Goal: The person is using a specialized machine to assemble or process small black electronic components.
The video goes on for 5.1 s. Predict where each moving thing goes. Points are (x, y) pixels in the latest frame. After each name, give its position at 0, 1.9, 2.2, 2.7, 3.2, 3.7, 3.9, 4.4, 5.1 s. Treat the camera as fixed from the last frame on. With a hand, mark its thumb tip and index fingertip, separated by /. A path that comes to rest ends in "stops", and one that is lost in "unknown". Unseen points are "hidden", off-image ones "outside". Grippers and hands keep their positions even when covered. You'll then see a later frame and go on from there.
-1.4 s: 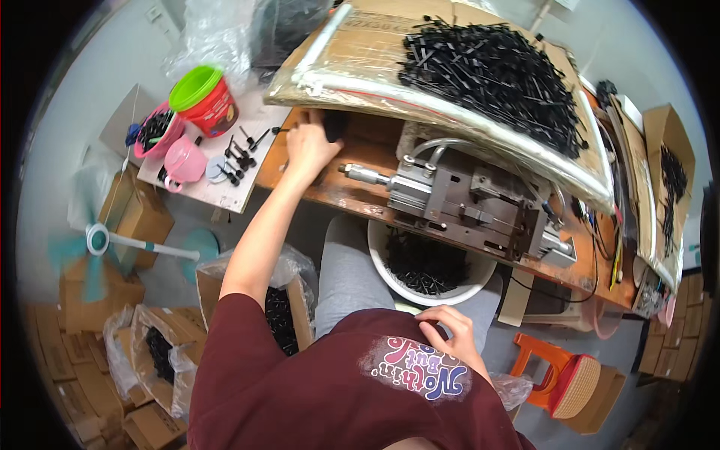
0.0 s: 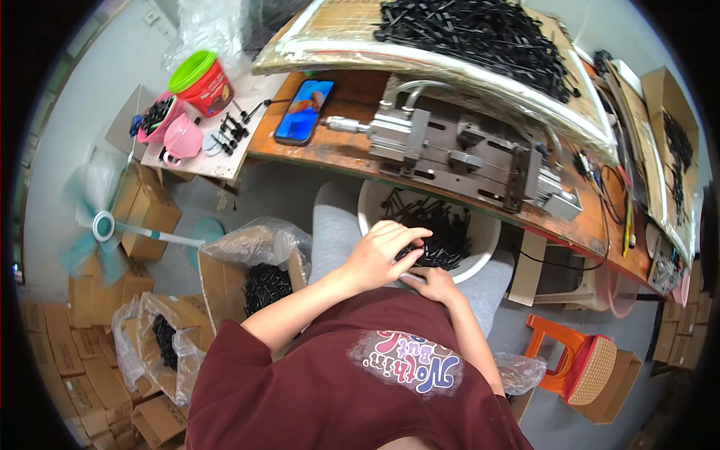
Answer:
bunch of black plastic stem parts: hidden (537, 25) (557, 34) (556, 108) (536, 201) (502, 207) (506, 187) (526, 213) (517, 191)
black plastic stem part: hidden hidden hidden (484, 158) (470, 158) (468, 163) (468, 163) hidden hidden
black plastic stem part: hidden hidden hidden hidden hidden hidden (487, 174) (470, 157) (470, 155)
left hand: (418, 255)/(428, 236) (447, 239)/(462, 212) (450, 168)/(461, 136) (468, 200)/(480, 170) (455, 205)/(463, 190) (469, 224)/(479, 196) (462, 222)/(475, 196) (457, 207)/(462, 191) (475, 213)/(489, 188)
right hand: (406, 282)/(410, 272) (515, 38)/(523, 42) (543, 34)/(543, 38) (506, 160)/(505, 142) (517, 189)/(525, 168) (503, 200)/(500, 184) (497, 197)/(501, 179) (508, 215)/(525, 206) (514, 179)/(515, 185)

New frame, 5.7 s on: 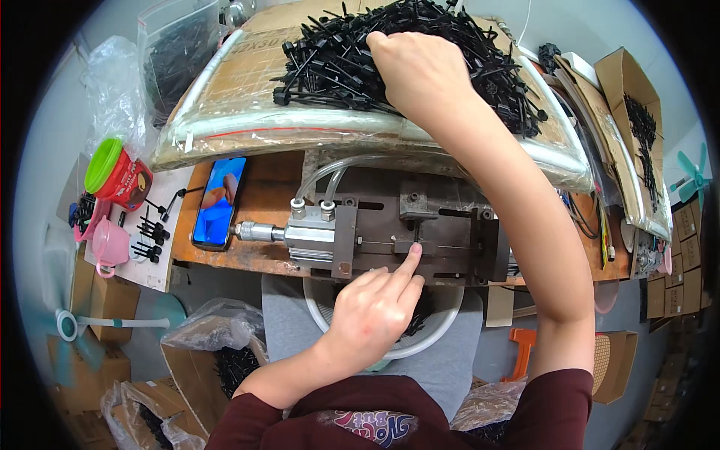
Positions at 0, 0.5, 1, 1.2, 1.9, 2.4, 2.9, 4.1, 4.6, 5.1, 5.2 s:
bunch of black plastic stem parts: hidden (450, 17) (492, 219) (499, 239) (508, 262) (494, 284) (517, 270) (502, 307) (496, 315) (440, 286) (428, 273)
black plastic stem part: hidden hidden hidden (456, 274) (416, 250) (417, 237) hidden hidden hidden hidden hidden
left hand: (410, 303)/(414, 286) (407, 298)/(411, 283) (436, 316)/(433, 266) (443, 331)/(453, 296) (399, 313)/(410, 297) (404, 301)/(415, 282) (412, 309)/(416, 288) outside outside (363, 204)/(335, 221) (372, 153)/(332, 150)
right hand: (394, 67)/(388, 62) (435, 23)/(436, 26) (497, 200)/(483, 182) (499, 231)/(489, 216) (524, 250)/(509, 248) (501, 268)/(491, 265) (525, 271)/(502, 234) (496, 344)/(511, 306) (484, 351)/(503, 313) (426, 316)/(438, 296) (420, 309)/(426, 293)

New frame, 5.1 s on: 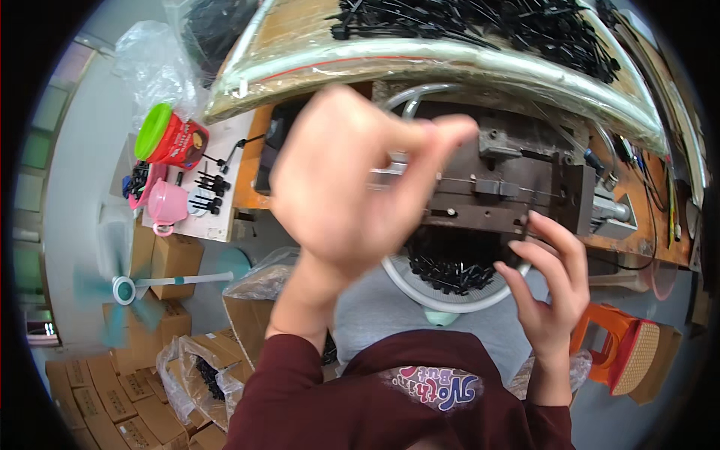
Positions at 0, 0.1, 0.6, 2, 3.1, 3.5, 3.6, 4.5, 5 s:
bunch of black plastic stem parts: (522, 234) (510, 219) (498, 179) hidden hidden hidden hidden hidden hidden
black plastic stem part: hidden hidden (442, 31) (494, 179) hidden hidden hidden hidden hidden
bunch of black plastic stem parts: hidden hidden hidden hidden (534, 288) (555, 263) (561, 264) (562, 275) (594, 193)
black plastic stem part: hidden hidden hidden hidden (544, 233) (493, 192) (499, 192) hidden hidden
black plastic stem part: hidden hidden hidden hidden hidden hidden hidden (540, 283) (498, 181)
left hand: (449, 129)/(421, 141) (455, 76)/(411, 70) (444, 32)/(417, 23) (485, 250)/(487, 235) (509, 298)/(530, 267) (486, 267)/(495, 244) (484, 260)/(490, 242) (514, 319)/(542, 283) (488, 248)/(495, 229)
right hand: (505, 266)/(520, 244) (498, 259)/(507, 240) (501, 242)/(500, 230) outside (537, 245)/(532, 243) (569, 234)/(570, 222) (580, 237)/(581, 226) (586, 226)/(577, 213) (635, 224)/(621, 183)

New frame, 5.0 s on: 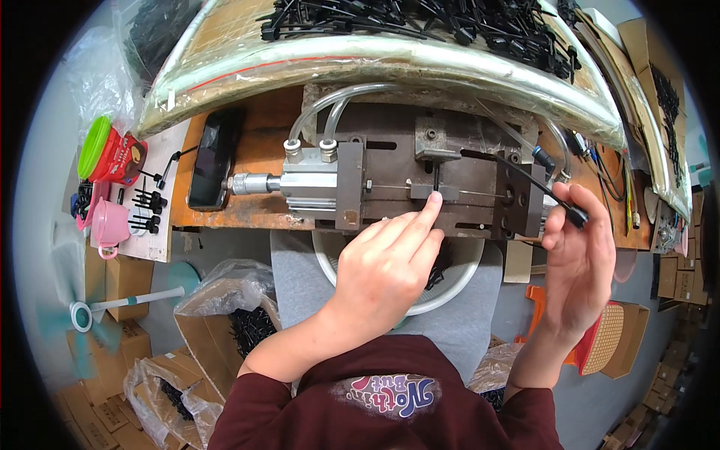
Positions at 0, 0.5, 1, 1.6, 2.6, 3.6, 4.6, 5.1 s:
bunch of black plastic stem parts: (546, 191) (503, 216) (432, 179) hidden hidden hidden hidden hidden
black plastic stem part: hidden hidden (459, 8) (441, 166) (437, 180) hidden hidden hidden
bunch of black plastic stem parts: hidden hidden hidden hidden outside (402, 243) (396, 243) (394, 225)
black plastic stem part: hidden hidden hidden hidden hidden hidden (437, 234) (433, 180)
left hand: (429, 254)/(435, 235) (450, 245)/(453, 210) (464, 17)/(455, 0) (426, 246)/(435, 218) (431, 260)/(435, 239) (407, 244)/(428, 239) (409, 249)/(433, 219) (401, 277)/(396, 185)
right hand: (594, 222)/(577, 179) (487, 264)/(502, 234) (438, 250)/(440, 237) (503, 29)/(500, 10) outside (451, 272)/(458, 251) (441, 295)/(437, 271) (435, 254)/(436, 234)

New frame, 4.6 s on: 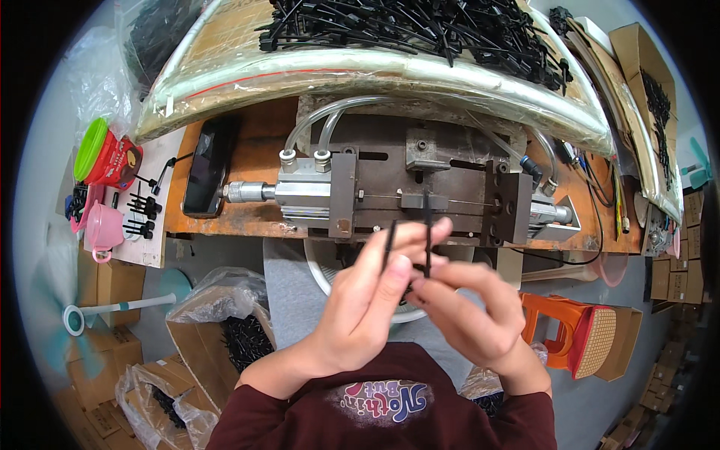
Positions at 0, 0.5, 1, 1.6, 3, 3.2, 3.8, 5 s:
bunch of black plastic stem parts: (388, 250) (386, 233) (411, 199) (427, 188) hidden hidden hidden hidden
black plastic stem part: (428, 242) (423, 190) hidden hidden hidden hidden hidden hidden
bunch of black plastic stem parts: hidden hidden (506, 50) (514, 42) (515, 249) (503, 257) (510, 248) (456, 241)
left hand: (400, 255)/(423, 228) (393, 282)/(388, 195) (412, 275)/(408, 251) (422, 260)/(422, 244) (415, 265)/(423, 244) (433, 283)/(448, 251) (419, 262)/(424, 242) (442, 178)/(451, 158)
right hand: (431, 300)/(427, 277) (425, 262)/(426, 242) (518, 61)/(506, 39) (521, 43)/(515, 24) (496, 245)/(507, 235) (484, 241)/(495, 241) (492, 253)/(493, 232) (452, 271)/(461, 248)

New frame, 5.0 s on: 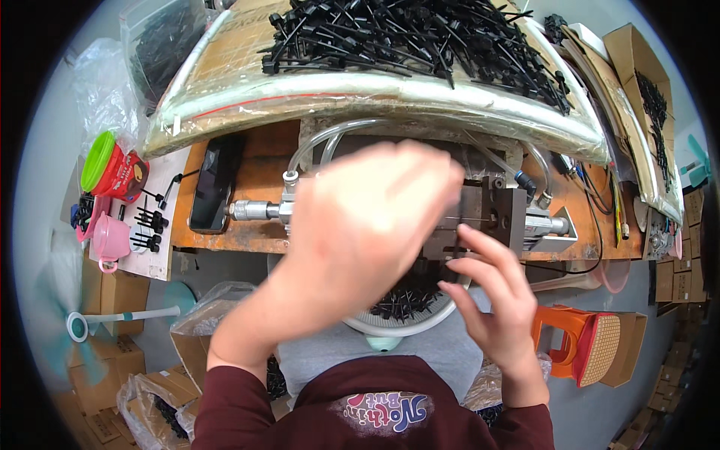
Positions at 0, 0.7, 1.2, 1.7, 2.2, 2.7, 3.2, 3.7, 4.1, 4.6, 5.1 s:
bunch of black plastic stem parts: (452, 256) (422, 208) hidden hidden hidden hidden hidden hidden hidden hidden hidden
black plastic stem part: hidden outside (372, 144) (417, 209) (426, 203) hidden hidden hidden hidden hidden hidden
bunch of black plastic stem parts: hidden hidden hidden (406, 35) outside (497, 203) (527, 216) (516, 278) (483, 277) (519, 275) (534, 246)
black plastic stem part: hidden hidden hidden hidden hidden hidden (430, 273) (421, 210) (419, 238) hidden hidden
black plastic stem part: hidden hidden hidden hidden hidden hidden hidden hidden (444, 268) (424, 209) hidden
left hand: (436, 196)/(444, 176) outside (394, 186)/(369, 166) (414, 284)/(416, 265) (419, 276)/(421, 261) (426, 313)/(409, 233) (425, 324)/(435, 295) (417, 278)/(421, 256) (435, 317)/(443, 285) (422, 280)/(428, 254) (431, 345)/(440, 317)
right hand: (449, 285)/(457, 263) (421, 267)/(435, 243) (395, 25)/(407, 10) (415, 48)/(418, 32) outside (496, 186)/(487, 181) (529, 201)/(523, 188) (504, 255)/(511, 240) (477, 269)/(478, 245) (501, 272)/(536, 253) (517, 244)/(531, 224)

